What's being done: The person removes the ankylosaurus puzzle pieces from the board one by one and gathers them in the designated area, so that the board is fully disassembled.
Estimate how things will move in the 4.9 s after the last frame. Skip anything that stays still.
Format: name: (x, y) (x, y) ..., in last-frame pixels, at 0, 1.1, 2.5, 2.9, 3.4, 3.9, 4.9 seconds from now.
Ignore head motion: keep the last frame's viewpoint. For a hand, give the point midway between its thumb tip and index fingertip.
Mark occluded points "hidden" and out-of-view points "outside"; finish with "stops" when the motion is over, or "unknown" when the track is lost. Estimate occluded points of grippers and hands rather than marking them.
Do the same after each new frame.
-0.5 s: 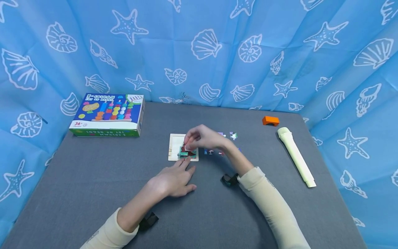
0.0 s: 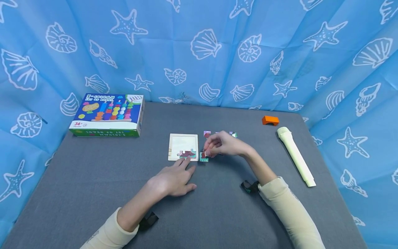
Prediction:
green and red corner puzzle piece: (204, 157) (209, 168) stops
dark red edge puzzle piece: (185, 154) (185, 154) (186, 154) (186, 154) (186, 154) (188, 152) (224, 166)
right hand: (210, 152) (215, 162) (191, 149) (187, 152) (186, 152) (191, 148) (228, 163)

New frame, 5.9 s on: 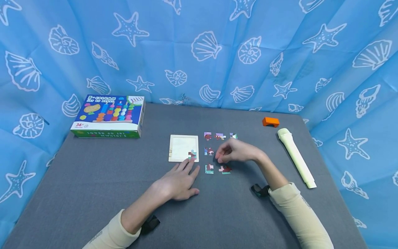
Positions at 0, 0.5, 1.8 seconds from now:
right hand: (222, 161) (209, 155) unknown

